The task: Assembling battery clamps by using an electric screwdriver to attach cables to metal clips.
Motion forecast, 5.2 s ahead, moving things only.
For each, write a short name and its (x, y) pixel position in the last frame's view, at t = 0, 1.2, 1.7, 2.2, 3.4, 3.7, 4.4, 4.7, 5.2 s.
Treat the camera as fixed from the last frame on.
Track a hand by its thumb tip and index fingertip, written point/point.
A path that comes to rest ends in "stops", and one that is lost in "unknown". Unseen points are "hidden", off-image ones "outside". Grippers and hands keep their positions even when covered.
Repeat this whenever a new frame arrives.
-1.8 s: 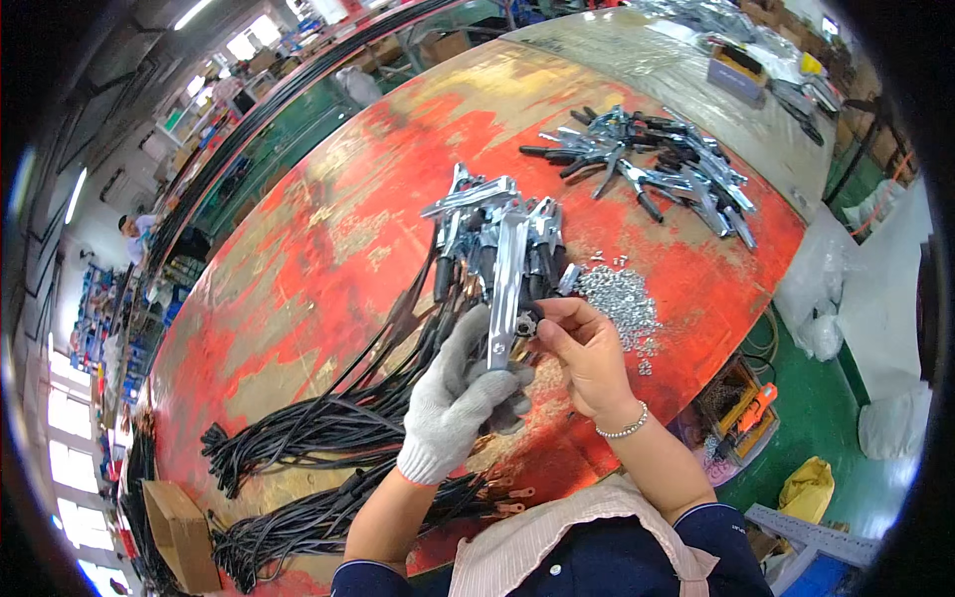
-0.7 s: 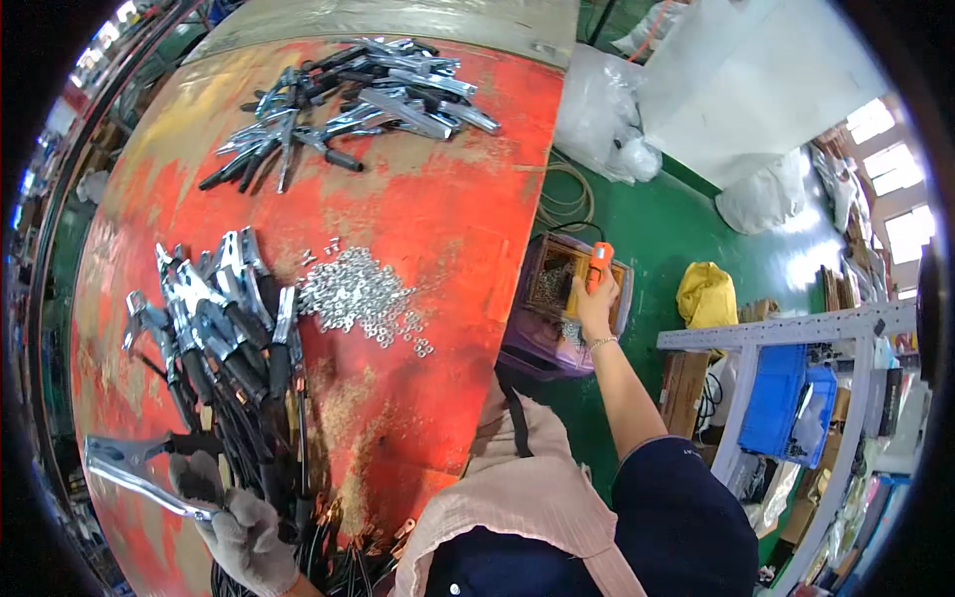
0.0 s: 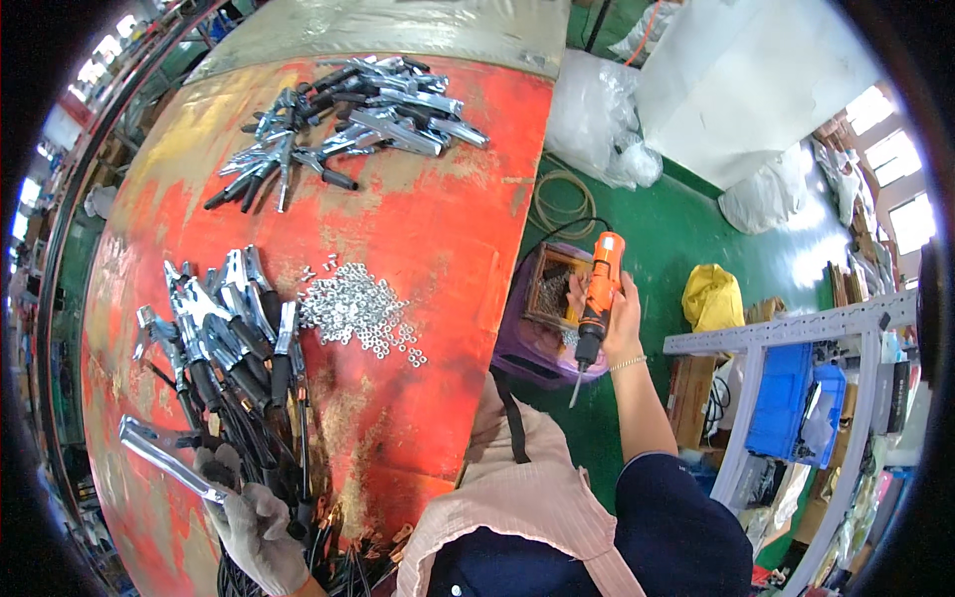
orange electric screwdriver: (600, 296) (375, 523) (369, 524) (365, 508) (433, 524) (209, 486) (225, 400) (238, 377) (253, 432)
black round nut-holding socket: hidden (229, 471) (221, 472) (219, 470) hidden hidden (264, 400) (271, 378) (279, 407)
metal battery clamp with black cable: (169, 455) (222, 383) (213, 384) (208, 384) (205, 377) (280, 372) (100, 355) (125, 366) (125, 366)
metal battery clamp with black cable: (145, 341) (145, 341) (145, 341) (145, 341) (145, 341) (145, 341) (145, 341) (159, 332) (213, 373)
left hand: (223, 493)/(205, 461) (248, 488)/(234, 442) (238, 486)/(220, 440) (235, 484)/(218, 439) (237, 505)/(196, 478) (267, 506)/(198, 465) (97, 370)/(86, 379) (153, 348)/(175, 332) (224, 406)/(226, 387)

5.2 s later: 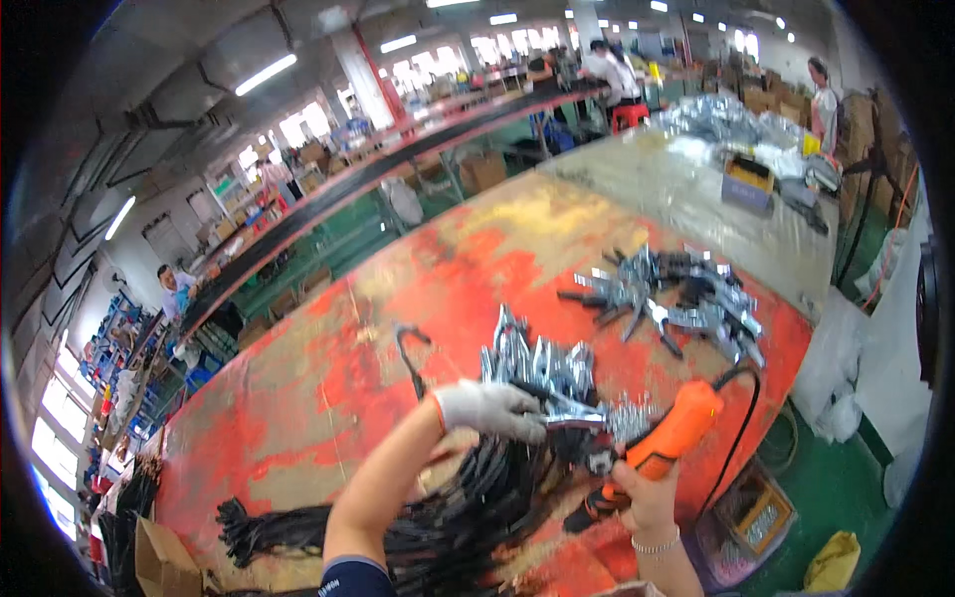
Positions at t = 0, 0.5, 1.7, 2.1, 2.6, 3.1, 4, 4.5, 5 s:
orange electric screwdriver: (654, 452) (678, 470) (573, 450) (712, 497) (690, 519) (680, 531) (702, 523) (636, 479) (656, 444)
black round nut-holding socket: (600, 460) (627, 484) hidden hidden (527, 485) (529, 482) (552, 435) (602, 444) (632, 439)
metal battery clamp with black cable: (567, 413) (587, 466) (507, 456) (523, 450) (532, 443) (536, 439) (570, 407) (630, 451) (441, 274)
left hand: (539, 436)/(533, 426) (534, 500)/(534, 478) (525, 519)/(521, 483) (545, 503)/(537, 476) (551, 498)/(544, 468) (555, 499)/(527, 462) (557, 478)/(531, 435) (566, 499)/(554, 449) (437, 321)/(424, 307)
right hand: (611, 473)/(648, 423) (640, 499)/(675, 430) (529, 498)/(540, 450) (697, 511)/(739, 448) (718, 544)/(799, 457) (701, 551)/(791, 486) (737, 557)/(804, 511) (587, 491)/(612, 451) (635, 448)/(665, 405)

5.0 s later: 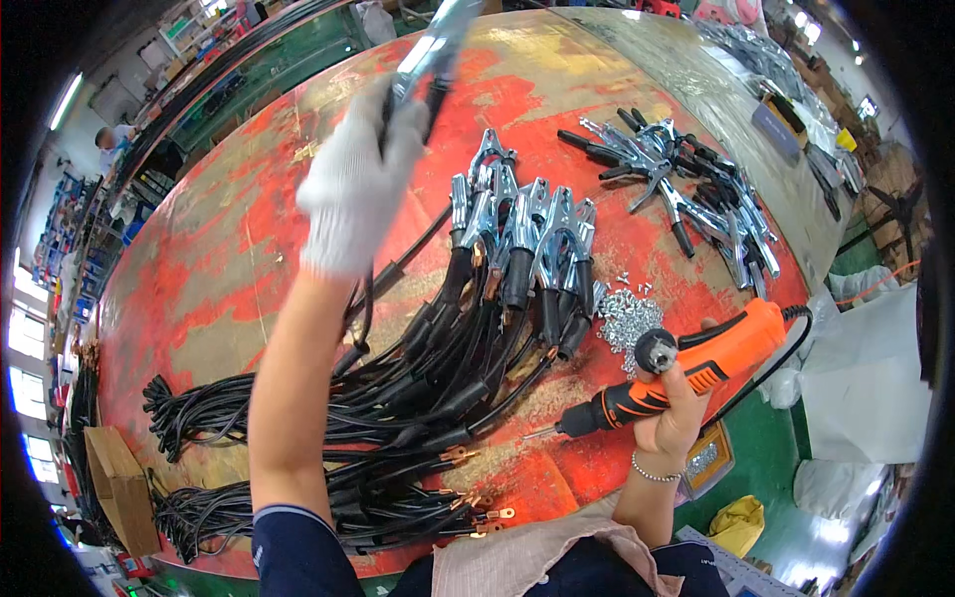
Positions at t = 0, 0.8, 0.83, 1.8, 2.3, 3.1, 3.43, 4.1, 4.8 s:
orange electric screwdriver: (683, 369) (699, 386) (702, 391) (709, 402) (674, 398) (662, 403) (646, 404) (641, 384) (743, 514)
black round nut-holding socket: (655, 351) (670, 371) (674, 374) (647, 406) (589, 435) hidden hidden hidden (524, 378)
metal battery clamp with black cable: (433, 52) (407, 143) stops
metal battery clamp with black cable: (524, 227) (524, 227) (524, 227) (643, 364) (532, 354) (560, 354) (540, 359) (524, 348) (543, 314)
left hand: (413, 113)/(395, 94) (524, 345)/(499, 322) (529, 339)/(500, 319) (590, 454)/(586, 423) (532, 479)/(505, 401) (540, 477)/(507, 386) (548, 485)/(548, 401) (547, 470)/(547, 396) (563, 426)/(541, 350)
right hand: (662, 368)/(700, 320) (683, 390)/(721, 334) (687, 393)/(724, 338) (667, 425)/(700, 355) (610, 450)/(647, 353) (570, 444)/(626, 367) (556, 446)/(613, 372) (554, 428)/(601, 353) (753, 575)/(846, 519)

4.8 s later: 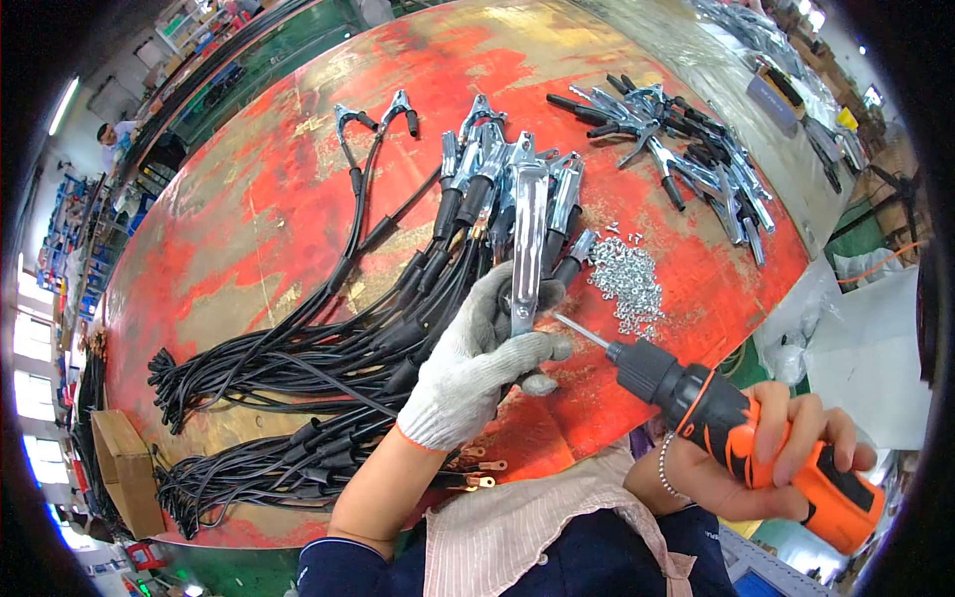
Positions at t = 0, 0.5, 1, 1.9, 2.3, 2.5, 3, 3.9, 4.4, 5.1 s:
orange electric screwdriver: (746, 440) (727, 453) (712, 465) (653, 295) (689, 303) (688, 305) (707, 340) (615, 320) (739, 442) (719, 458)
black round nut-holding socket: (507, 298) (509, 295) (526, 299) (608, 294) (659, 300) (659, 304) (661, 338) (543, 325) (474, 318) (486, 325)
metal battery clamp with black cable: (527, 242) (534, 242) (558, 249) (572, 140) (354, 111) (348, 116) stops
metal battery clamp with black cable: (486, 164) (486, 164) (486, 164) (486, 164) (486, 164) (486, 164) (494, 161) (541, 297) (484, 255) (505, 272)
left hand: (545, 342)/(526, 276) (547, 338)/(517, 268) (555, 336)/(532, 273) (501, 223)/(479, 143) (382, 114)/(363, 106) (460, 326)/(471, 309) (476, 228)/(467, 207) (528, 408)/(526, 335) (509, 352)/(485, 290) (519, 354)/(491, 297)
right hand: (764, 511)/(864, 453) (756, 527)/(840, 483) (704, 510)/(817, 519) (619, 310)/(657, 253) (682, 301)/(695, 258) (679, 309)/(696, 259) (687, 357)/(709, 285) (543, 362)/(573, 292) (779, 513)/(848, 448) (716, 522)/(836, 481)

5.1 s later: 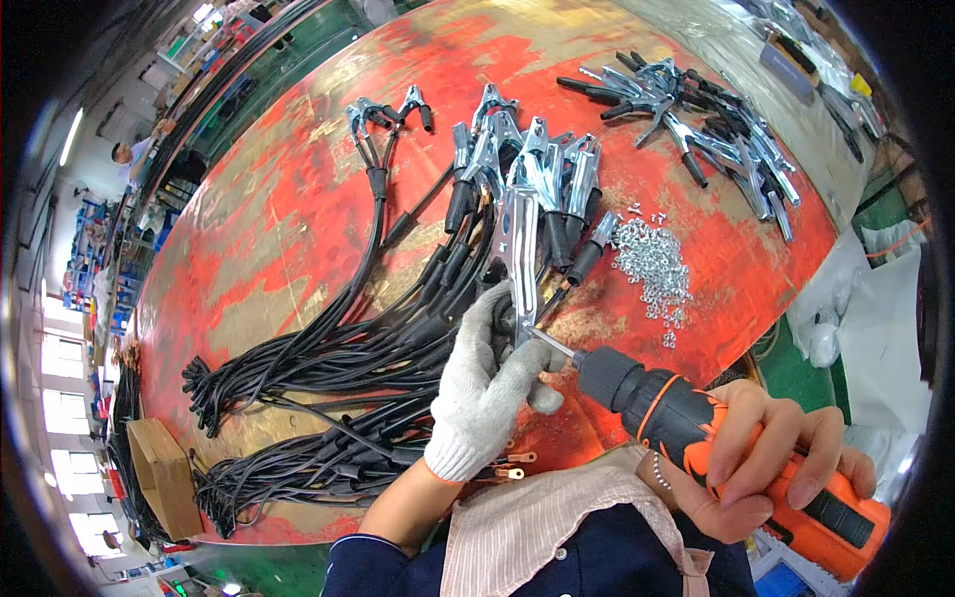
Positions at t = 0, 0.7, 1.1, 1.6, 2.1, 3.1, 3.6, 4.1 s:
orange electric screwdriver: (739, 455) (687, 320) (648, 272) (669, 269) (715, 317) (633, 302) (721, 355) (748, 421)
black round nut-holding socket: (504, 316) (588, 274) (592, 274) (621, 280) (650, 318) hidden hidden (514, 312)
metal battery clamp with black cable: (522, 261) (652, 304) (392, 78) (306, 172) stops
metal battery clamp with black cable: (475, 164) (475, 164) (475, 164) (475, 164) (474, 163) (540, 282) (521, 270) (532, 254)
left hand: (538, 345)/(509, 287) (548, 353)/(540, 267) (405, 136)/(379, 88) (506, 262)/(492, 209) (489, 206)/(470, 193) (537, 396)/(537, 321) (542, 367)/(521, 301) (549, 342)/(528, 291)
right hand: (731, 526)/(860, 484) (578, 359)/(628, 293) (593, 297)/(632, 241) (641, 286)/(665, 230) (667, 347)/(709, 259) (551, 351)/(586, 277) (657, 363)/(712, 293) (797, 482)/(868, 416)

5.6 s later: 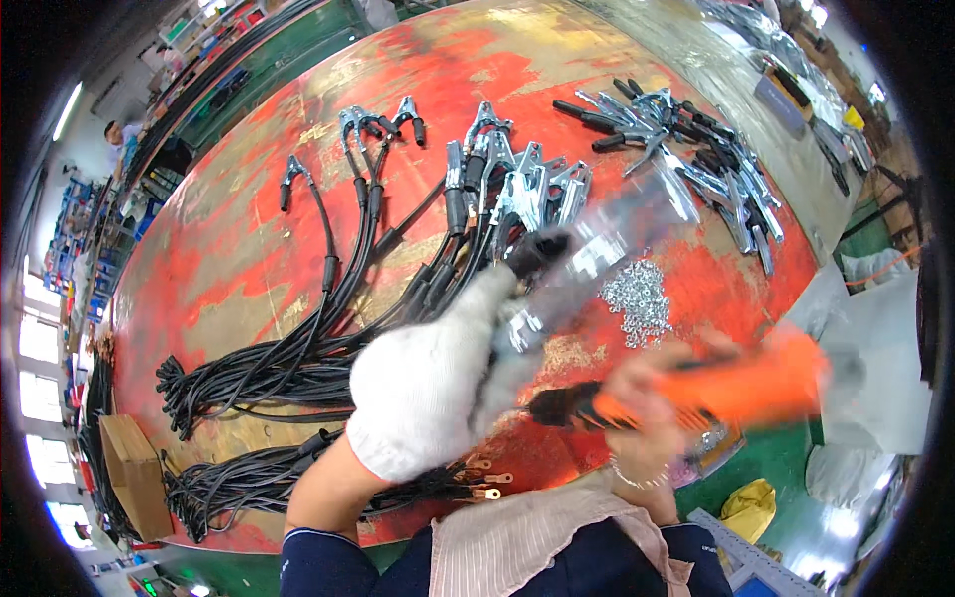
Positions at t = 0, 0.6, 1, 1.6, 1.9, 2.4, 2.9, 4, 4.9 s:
orange electric screwdriver: (686, 394) (646, 317) (671, 322) (718, 366) (705, 366) (725, 365) (687, 367) (735, 454) (720, 477)
black round nut-holding socket: (537, 251) (608, 307) (641, 309) (680, 349) (657, 359) (678, 338) (603, 382) (490, 342) (505, 341)
metal battery clamp with black cable: (589, 261) (362, 110) (392, 179) stops
metal battery clamp with black cable: (545, 206) (545, 206) (545, 206) (546, 189) (603, 262) (630, 363) (572, 299) (514, 289) (536, 288)
left hand: (522, 356)/(499, 274) (376, 149)/(354, 123) (520, 298)/(507, 263) (492, 269)/(490, 236) (526, 346)/(532, 305) (540, 396)/(562, 366) (520, 393)/(504, 369) (517, 380)/(497, 322) (536, 375)/(512, 321)
right hand: (630, 411)/(696, 352) (619, 319)/(651, 272) (657, 323)/(683, 277) (699, 371)/(725, 315) (676, 384)/(707, 315) (692, 363)/(736, 318) (626, 394)/(670, 314) (780, 524)/(842, 443) (711, 509)/(829, 478)

